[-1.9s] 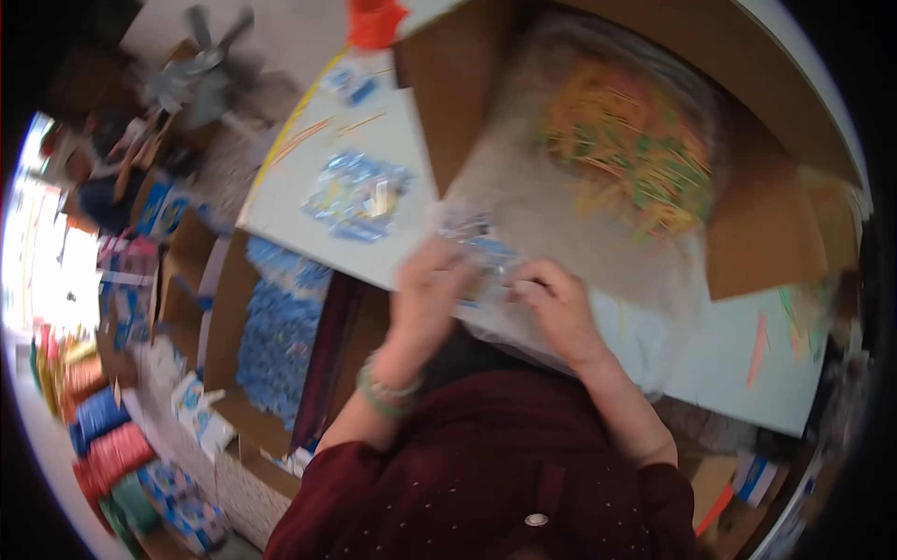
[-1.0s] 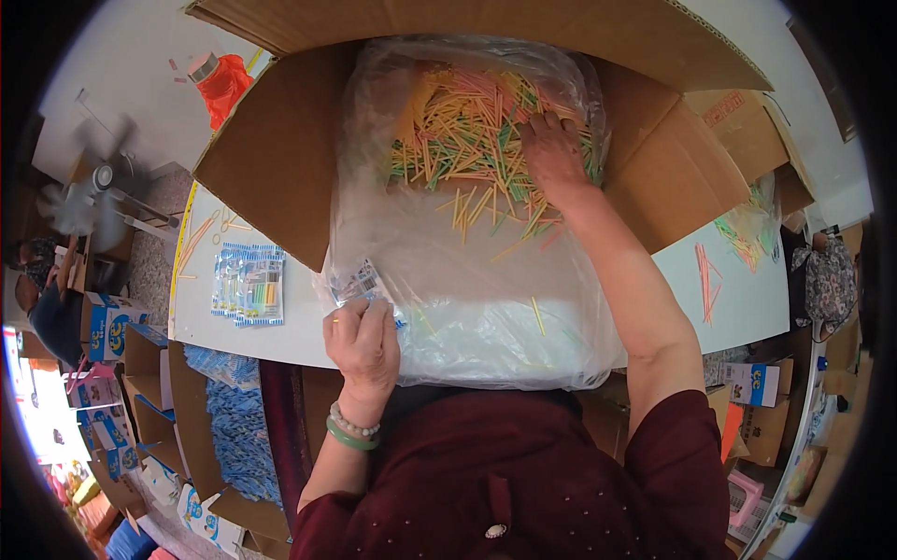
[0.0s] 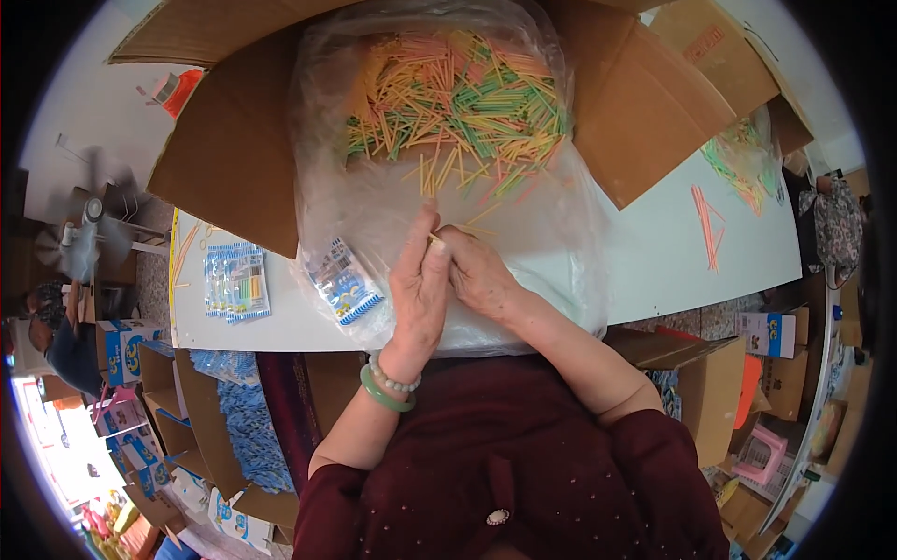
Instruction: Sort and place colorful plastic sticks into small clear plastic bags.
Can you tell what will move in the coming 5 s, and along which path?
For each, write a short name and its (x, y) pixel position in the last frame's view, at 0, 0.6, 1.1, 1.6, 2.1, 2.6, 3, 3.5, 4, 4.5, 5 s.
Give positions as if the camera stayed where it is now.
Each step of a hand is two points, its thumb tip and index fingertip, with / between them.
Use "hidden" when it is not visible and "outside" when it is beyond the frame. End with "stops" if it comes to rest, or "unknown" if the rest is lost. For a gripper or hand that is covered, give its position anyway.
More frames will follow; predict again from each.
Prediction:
small blue-edged clear bag: (345, 281) (345, 281) (345, 281) (345, 281) (345, 281) (345, 281) (345, 281) (345, 281) (293, 307) (434, 300) (432, 303)
bunch of colorful plastic sticks: (439, 241) (477, 218) (487, 233) (509, 244) (464, 279) (516, 237) (517, 243) (524, 241) (499, 255) (469, 272) (458, 268)
left hand: (438, 239)/(429, 206) (321, 289)/(301, 294) (329, 283)/(318, 302) (375, 301)/(358, 296) (445, 282)/(447, 288) (344, 282)/(301, 291) (321, 295)/(307, 321) (330, 279)/(306, 298) (297, 309)/(292, 319) (427, 285)/(429, 285) (428, 298)/(421, 302)
right hand: (432, 254)/(436, 245) (488, 219)/(490, 206) (497, 238)/(499, 230) (500, 256)/(503, 245) (461, 282)/(462, 273) (507, 237)/(506, 233) (503, 247)/(503, 240) (508, 244)/(507, 235) (513, 235)/(508, 227) (450, 284)/(454, 276) (452, 281)/(454, 281)

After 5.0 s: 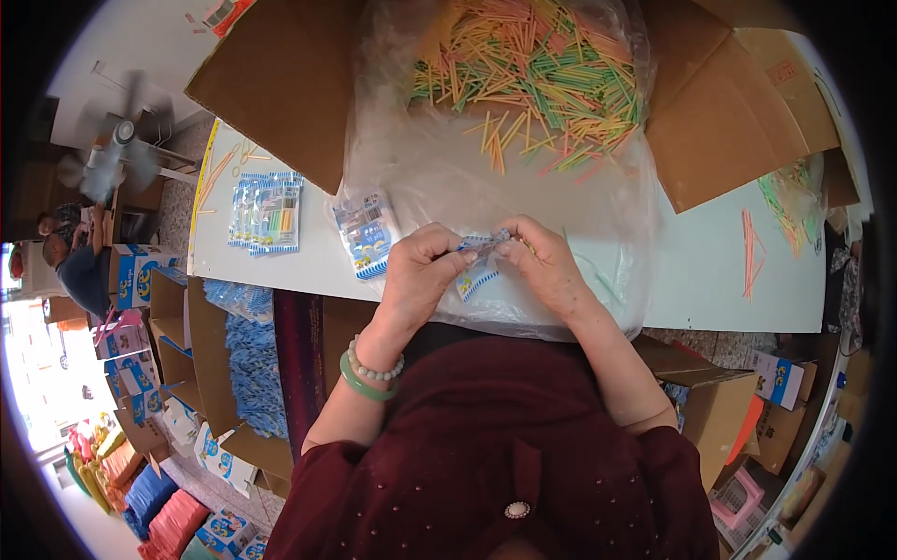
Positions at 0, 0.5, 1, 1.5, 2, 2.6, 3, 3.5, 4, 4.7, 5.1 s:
small blue-edged clear bag: (476, 266) (494, 273) (504, 279) (492, 247) (506, 243) (274, 206) (291, 235) stops
bunch of colorful plastic sticks: (510, 235) (527, 231) (509, 257) (501, 239) hidden hidden hidden hidden hidden hidden hidden
bunch of colorful plastic sticks: hidden hidden hidden hidden hidden hidden hidden hidden (553, 24) (531, 154) (523, 167)
left hand: (474, 259)/(465, 262) (488, 263)/(479, 270) (510, 265)/(512, 261) (470, 241)/(485, 228) (510, 274)/(495, 219) (289, 224)/(285, 221) (333, 229)/(321, 212) (388, 231)/(384, 216) (419, 231)/(418, 219) (543, 177)/(532, 137) (525, 182)/(513, 150)
right hand: (502, 246)/(503, 248) (545, 186)/(539, 190) (516, 230)/(515, 235) (522, 253)/(511, 230) (519, 245)/(512, 240) (490, 171)/(481, 149) (501, 78)/(491, 59) (511, 61)/(520, 52) (533, 37)/(530, 22) (514, 174)/(511, 163) (513, 181)/(514, 171)

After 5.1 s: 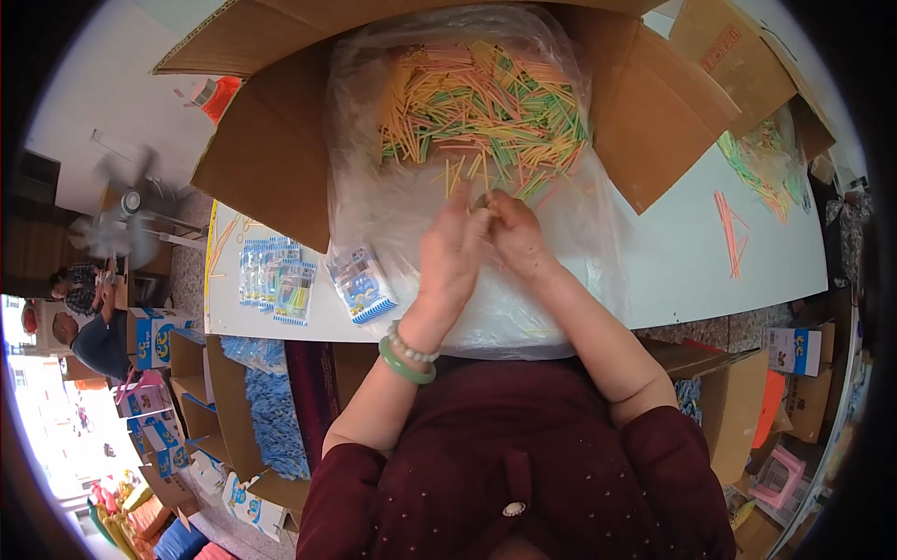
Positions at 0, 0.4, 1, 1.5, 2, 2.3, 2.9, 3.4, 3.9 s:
small blue-edged clear bag: (362, 284) (362, 284) (362, 284) (362, 284) (339, 277) (430, 285) (448, 294) (453, 299) (461, 293)
bunch of colorful plastic sticks: (484, 203) (508, 233) (515, 235) (493, 243) (508, 232) (460, 257) (471, 260) (477, 263) (480, 245)
left hand: (485, 217)/(470, 190) (505, 242)/(504, 216) (462, 263)/(458, 257) (368, 274)/(344, 294) (341, 292)/(331, 292) (422, 284)/(422, 274) (446, 283)/(447, 280) (453, 294)/(443, 298) (458, 290)/(449, 296)
right hand: (479, 217)/(479, 208) (495, 236)/(493, 221) (501, 244)/(504, 234) (493, 248)/(495, 247) (501, 239)/(497, 220) (451, 267)/(443, 260) (458, 275)/(460, 269) (462, 276)/(461, 275) (493, 193)/(483, 208)

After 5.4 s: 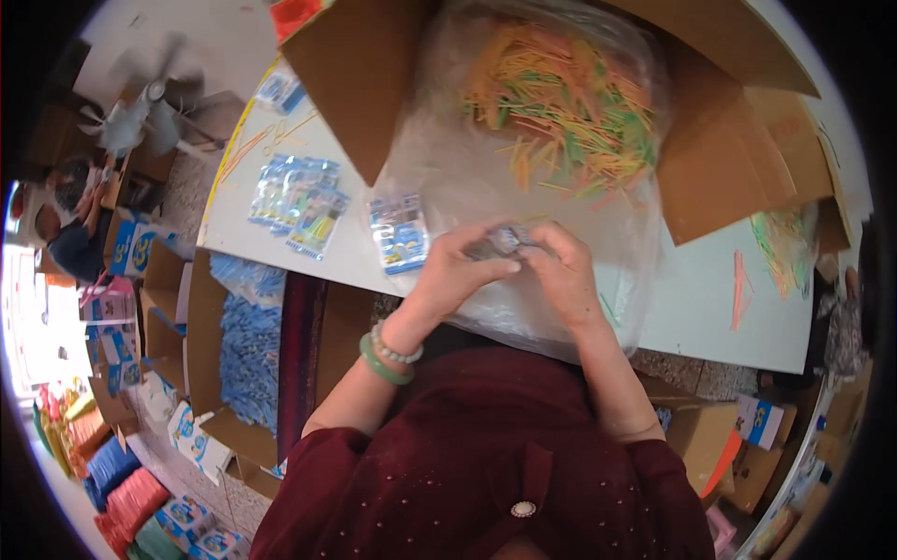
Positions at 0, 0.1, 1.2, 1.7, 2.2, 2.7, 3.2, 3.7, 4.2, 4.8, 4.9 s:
small blue-edged clear bag: (503, 242) (521, 245) hidden (326, 232) stops
bunch of colorful plastic sticks: (506, 244) (523, 247) hidden (325, 237) stops
bunch of colorful plastic sticks: hidden hidden hidden hidden (606, 103) (586, 180) (528, 221) (563, 227) (588, 222) (537, 223) (543, 223)
left hand: (503, 255)/(502, 222) (507, 255)/(513, 240) (355, 206)/(349, 190) (415, 234)/(420, 217) (423, 239)/(428, 225) (506, 216)/(501, 185) (517, 218)/(520, 197) (520, 225)/(511, 206) (478, 241)/(480, 220) (411, 230)/(372, 227) (416, 232)/(378, 227)
right hand: (531, 253)/(528, 244) (532, 258)/(529, 250) (581, 146)/(594, 134) (592, 135)/(592, 123) (606, 118)/(611, 108) (562, 190)/(565, 177) (522, 228)/(524, 214) (544, 227)/(547, 218) (570, 219)/(569, 205) (539, 234)/(549, 228) (548, 235)/(561, 232)

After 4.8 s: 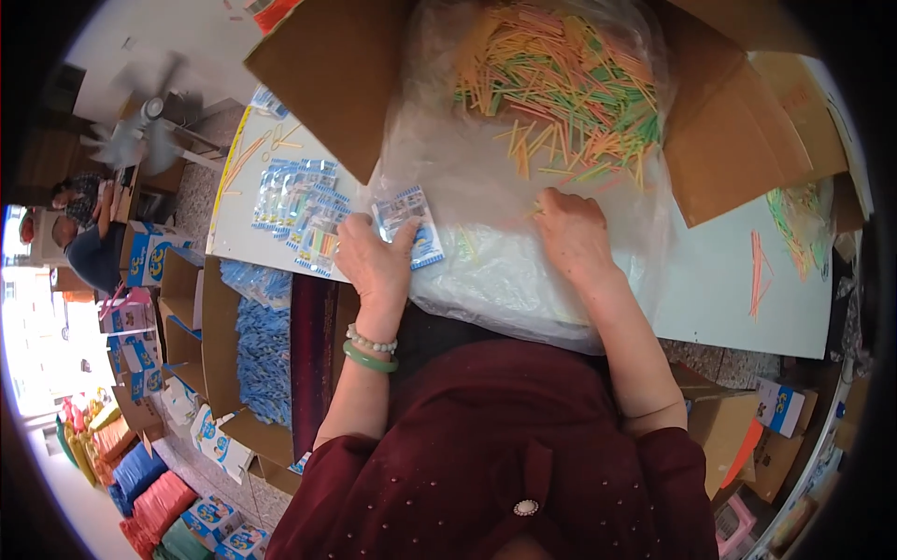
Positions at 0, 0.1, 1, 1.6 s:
bunch of colorful plastic sticks: (540, 209) (546, 208) (547, 251) (538, 258)
left hand: (411, 225)/(371, 224) (416, 226)/(377, 224) (473, 239)/(459, 243) (391, 230)/(373, 243)
right hand: (543, 220)/(553, 213) (552, 220)/(565, 217) (533, 256)/(533, 244) (529, 262)/(527, 242)

